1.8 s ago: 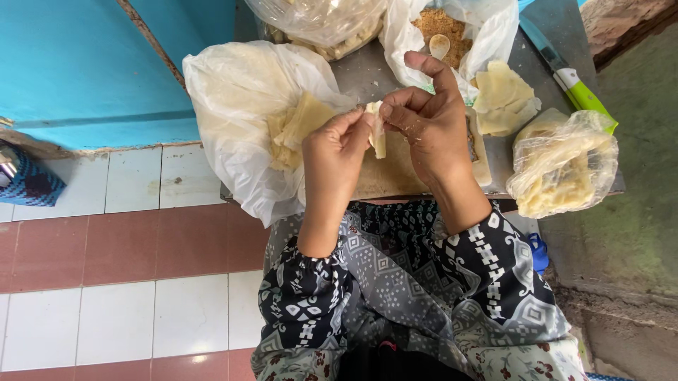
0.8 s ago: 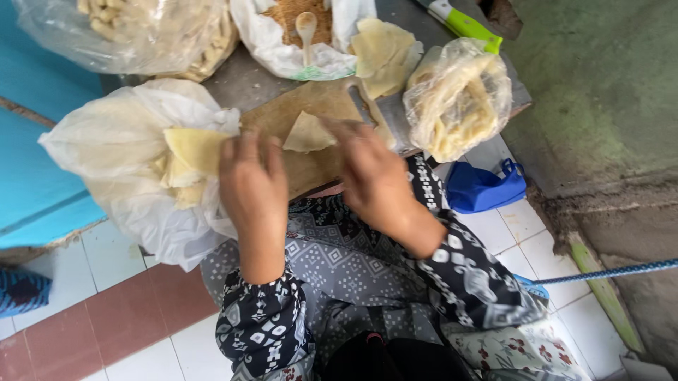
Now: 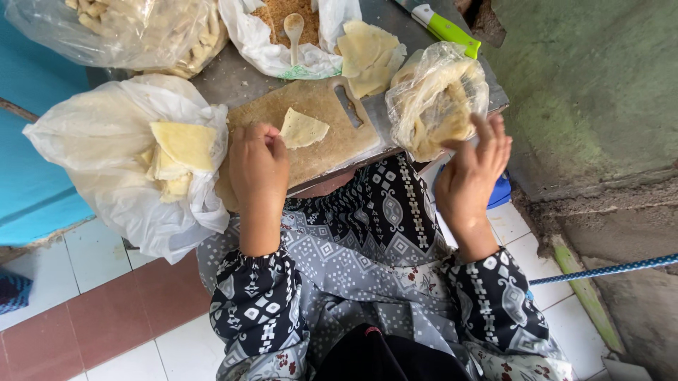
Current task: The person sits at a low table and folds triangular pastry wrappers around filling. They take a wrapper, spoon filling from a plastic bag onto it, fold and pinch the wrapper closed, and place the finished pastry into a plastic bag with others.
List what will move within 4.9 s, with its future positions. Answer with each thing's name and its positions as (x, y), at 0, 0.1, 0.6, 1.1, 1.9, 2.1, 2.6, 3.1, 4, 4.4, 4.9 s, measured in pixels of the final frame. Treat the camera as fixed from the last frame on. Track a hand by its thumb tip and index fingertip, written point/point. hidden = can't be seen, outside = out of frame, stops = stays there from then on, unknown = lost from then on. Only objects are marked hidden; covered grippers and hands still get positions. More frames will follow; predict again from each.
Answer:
triangular pastry wrapper: (303, 129) (303, 129) (303, 129) (303, 129) (303, 129) (303, 129) (268, 136) (266, 133) (290, 128) (270, 146) (270, 146)
small clear bag of pale dough: (438, 99) (438, 99) (439, 88) (447, 67) stops
white plastic spoon: (295, 34) (295, 34) (295, 34) (295, 34) (295, 34) (295, 34) (295, 34) (295, 34) outside (300, 1) (306, 10)
left hand: (277, 138)/(274, 135) (278, 135)/(273, 134) (275, 126)/(270, 126) (279, 128)/(271, 118) (277, 135)/(272, 134) (271, 137)/(269, 137) (247, 138)/(238, 138) (244, 136)/(237, 136) (274, 123)/(257, 109) (238, 144)/(223, 123) (238, 148)/(223, 130)
right hand: (460, 158)/(447, 141) (474, 146)/(468, 118) (483, 65)/(526, 10) (498, 147)/(495, 113) (471, 164)/(464, 135) (416, 165)/(397, 143) (290, 134)/(261, 119) (299, 48)/(280, 9) outside outside outside

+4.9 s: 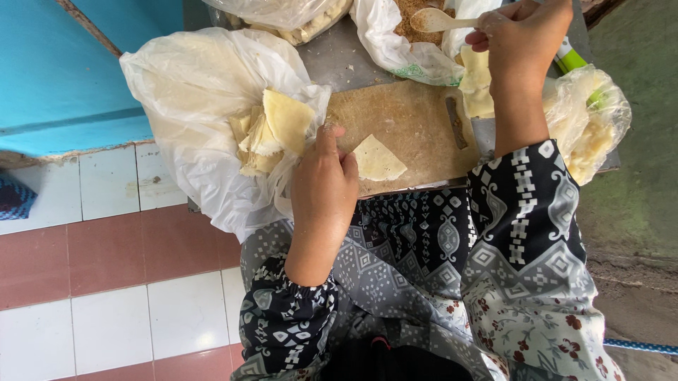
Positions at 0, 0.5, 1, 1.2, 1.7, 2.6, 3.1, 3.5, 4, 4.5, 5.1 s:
white plastic spoon: (441, 21) (445, 22) (432, 83) (412, 144) (390, 169) (416, 15) stops
left hand: (347, 155)/(339, 132) (346, 159)/(339, 136) (345, 163)/(338, 138) (346, 162)/(338, 138) (346, 161)/(338, 135) (361, 160)/(357, 134) (360, 165)/(353, 144) (362, 166)/(360, 156) (366, 180)/(364, 168) (368, 164)/(360, 162) (368, 168)/(362, 164)
right hand: (487, 15)/(505, 1) (485, 14)/(505, 5) (492, 83)/(523, 54) (466, 147)/(493, 116) (410, 214)/(408, 217) (442, 109)/(468, 51) (388, 155)/(407, 87) (381, 166)/(379, 104) (382, 170)/(399, 113) (382, 166)/(403, 100) (379, 167)/(386, 99)

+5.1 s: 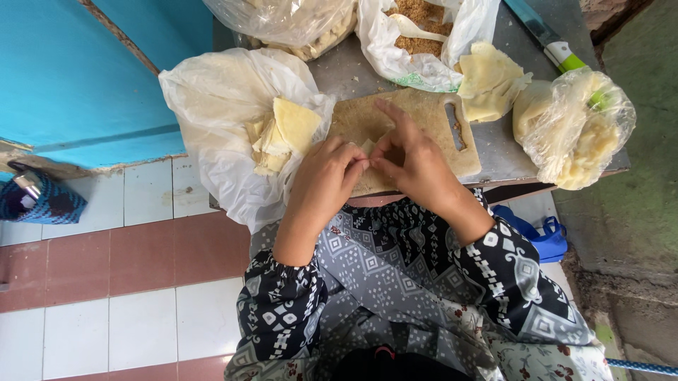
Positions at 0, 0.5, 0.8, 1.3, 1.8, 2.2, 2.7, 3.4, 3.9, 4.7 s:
triangular pastry wrapper: (369, 152) (367, 157) (373, 152) (358, 154) (359, 148) (352, 144) (345, 126) hidden hidden hidden
left hand: (366, 163)/(360, 160) (364, 165)/(360, 156) (366, 158)/(359, 152) (360, 160)/(355, 125) (352, 153)/(353, 140) (341, 142)/(343, 123) (111, 91)/(95, 65) (35, 143)/(34, 125) (139, 216)/(143, 205) (430, 114)/(433, 102)
right hand: (377, 163)/(379, 99) (377, 167)/(373, 103) (377, 162)/(375, 106) (370, 160)/(369, 102) (367, 154)/(366, 108) (368, 147)/(362, 100) (359, 131)/(356, 68) outside (465, 76)/outside (526, 5)/outside

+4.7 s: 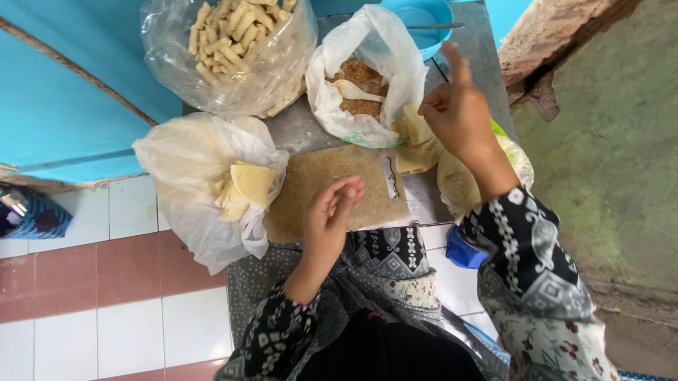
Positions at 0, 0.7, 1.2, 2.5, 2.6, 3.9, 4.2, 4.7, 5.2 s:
white plastic spoon: (355, 92) (355, 92) (355, 92) (355, 92) (355, 92) (355, 92) (350, 96) (381, 50) (372, 101)
left hand: (351, 192)/(356, 178) (310, 221)/(314, 197) (298, 217)/(303, 192) (303, 217)/(297, 207) (300, 218)/(294, 209) (294, 205)/(289, 204) (293, 207)/(289, 194) stops
right hand: (422, 109)/(444, 43) (429, 125)/(473, 89) (331, 214)/(351, 174) (500, 235)/(495, 218) (465, 237)/(455, 221) (392, 155)/(384, 132) (368, 105)/(364, 97) (374, 84)/(380, 81) (387, 100)/(386, 98)

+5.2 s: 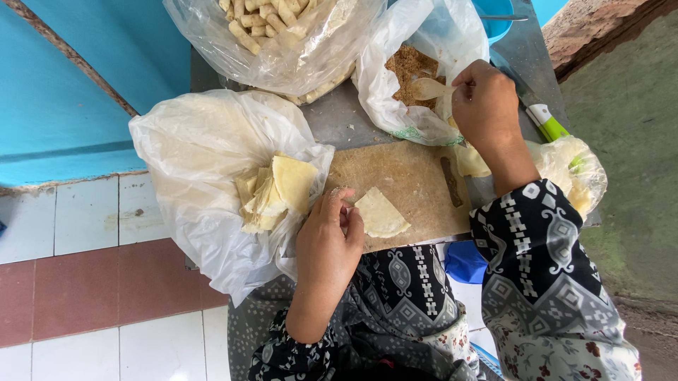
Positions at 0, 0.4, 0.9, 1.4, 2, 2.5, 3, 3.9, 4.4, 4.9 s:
white plastic spoon: (434, 90) (441, 90) (409, 211) (394, 230) (408, 118) stops
left hand: (354, 212)/(351, 193) (355, 211)/(351, 194) (354, 220)/(347, 201) (353, 220)/(346, 197) (367, 220)/(363, 184) (368, 224)/(362, 213) (366, 229)/(365, 212) (371, 234)/(369, 220) (372, 219)/(365, 213) (368, 211)/(361, 209)
right hand: (463, 86)/(461, 84) (480, 89)/(472, 86) (449, 208)/(443, 201) (422, 278)/(406, 251) (449, 140)/(444, 97) (411, 231)/(411, 218) (382, 224)/(382, 212) (388, 238)/(387, 225) (390, 232)/(385, 216) (386, 214)/(389, 207)

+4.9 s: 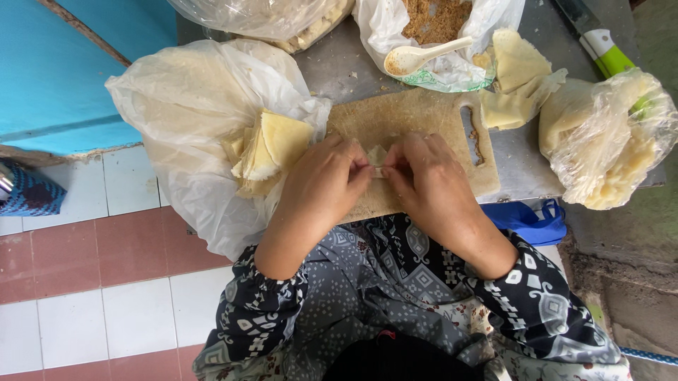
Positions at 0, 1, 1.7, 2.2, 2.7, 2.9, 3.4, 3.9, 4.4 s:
small stack of yellow wrappers: (284, 140) (284, 140) (284, 140) (284, 140) (284, 140) (261, 128) (277, 139) stops
triangular pastry wrapper: (377, 166) (376, 172) (382, 158) (341, 159) hidden hidden hidden hidden hidden
triangular pastry wrapper: hidden hidden hidden hidden hidden hidden (353, 159) (386, 154) (379, 168)
left hand: (368, 167)/(360, 166) (365, 204)/(370, 173) (367, 165)/(361, 120) (227, 186)/(204, 141) (251, 171)/(232, 149) (260, 168)/(253, 153) (334, 180)/(328, 156) (378, 176)/(373, 152) (361, 172)/(363, 160)
right hand: (388, 171)/(392, 162) (403, 196)/(392, 164) (395, 177)/(397, 128) (360, 167)/(349, 93) (297, 11)/outside (276, 154)/(274, 111) (382, 141)/(388, 104) (395, 169)/(417, 127) (401, 166)/(426, 127)

